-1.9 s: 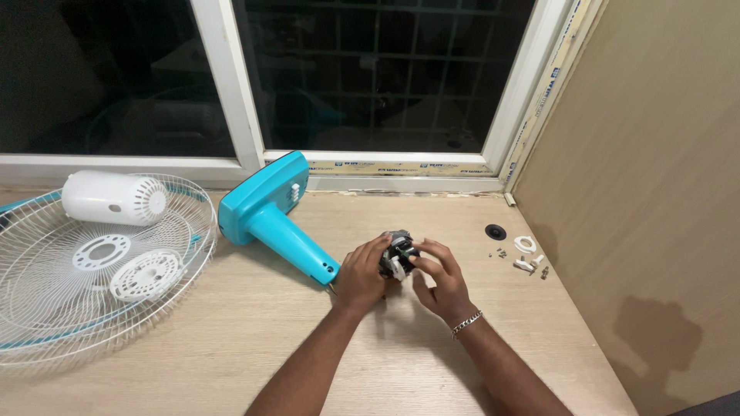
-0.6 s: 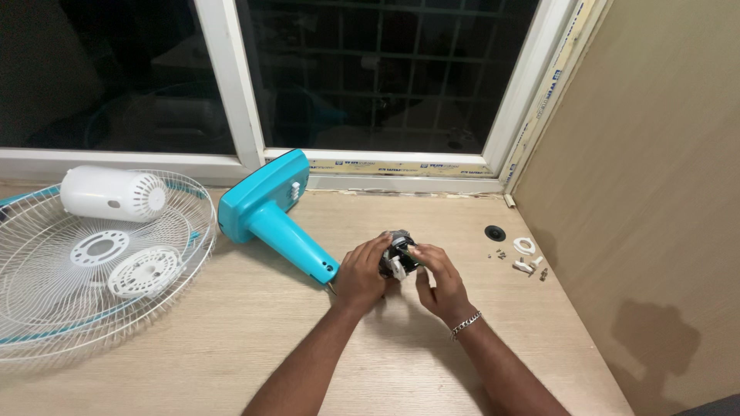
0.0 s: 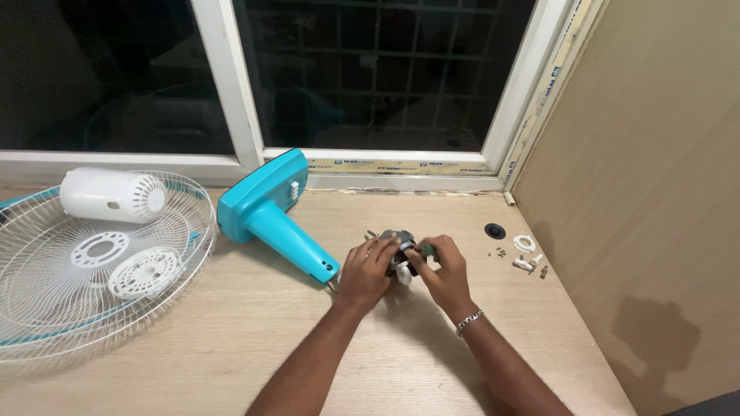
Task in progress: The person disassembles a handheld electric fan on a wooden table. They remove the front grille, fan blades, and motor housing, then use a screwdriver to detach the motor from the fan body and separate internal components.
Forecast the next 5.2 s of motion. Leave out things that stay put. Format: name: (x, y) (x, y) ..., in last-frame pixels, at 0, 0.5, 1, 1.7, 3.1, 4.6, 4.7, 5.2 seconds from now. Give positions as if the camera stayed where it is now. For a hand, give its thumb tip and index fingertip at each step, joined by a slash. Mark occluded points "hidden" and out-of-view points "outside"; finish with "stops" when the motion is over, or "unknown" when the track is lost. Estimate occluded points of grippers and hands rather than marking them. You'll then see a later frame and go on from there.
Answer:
green-handled screwdriver: (425, 251) (420, 250) (419, 252) (419, 253) (417, 258) (508, 244) (511, 241) (475, 235)
right hand: (411, 257)/(421, 249) (409, 262)/(421, 250) (414, 263)/(419, 250) (413, 262)/(422, 253) (419, 266)/(414, 253) (505, 251)/(507, 246) (510, 246)/(511, 240) (468, 237)/(469, 227)

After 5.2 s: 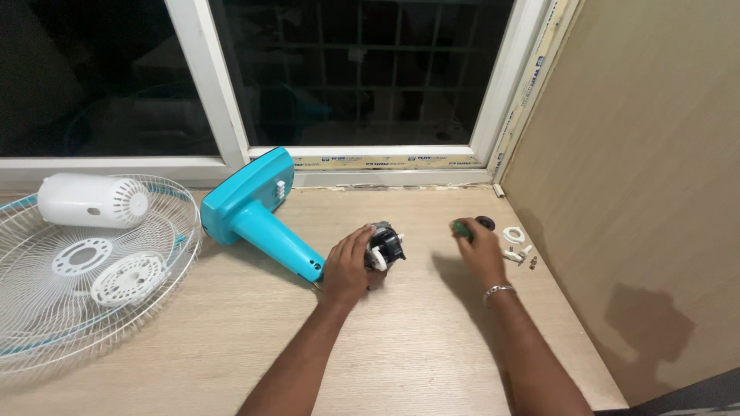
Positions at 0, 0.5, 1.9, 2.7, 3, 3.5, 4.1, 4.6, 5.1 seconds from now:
green-handled screwdriver: (461, 230) (422, 246) (436, 247) (406, 272) (410, 272) (406, 272) (407, 271) (408, 269) (403, 262)
left hand: (380, 263)/(372, 229) (392, 281)/(388, 240) (384, 274)/(378, 240) (381, 271)/(372, 236) (381, 268)/(371, 235) (383, 267)/(377, 238) stops
right hand: (454, 232)/(455, 222) (414, 246)/(412, 236) (435, 242)/(434, 245) (402, 265)/(392, 269) (413, 259)/(398, 272) (408, 260)/(395, 275) (408, 260)/(397, 272) (409, 262)/(397, 274) (401, 265)/(399, 255)

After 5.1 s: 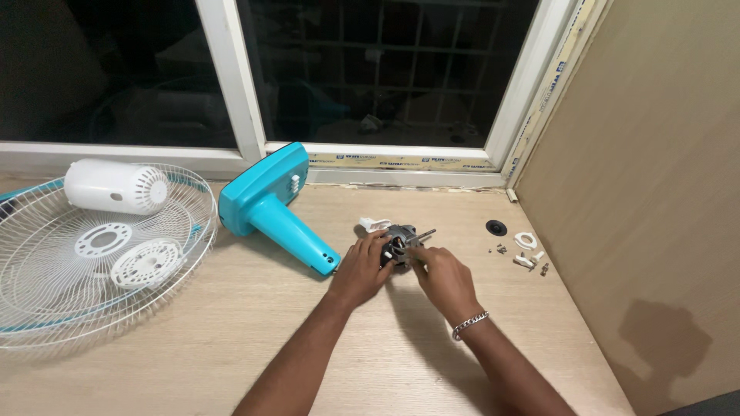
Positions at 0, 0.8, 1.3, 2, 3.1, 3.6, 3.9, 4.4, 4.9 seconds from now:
right hand: (412, 261)/(410, 251) (418, 255)/(427, 245) (415, 257)/(419, 254) (424, 256)/(421, 253) (407, 267)/(419, 266) (414, 265)/(422, 263) (416, 269)/(416, 255) (413, 269)/(415, 263) (423, 259)/(431, 263)

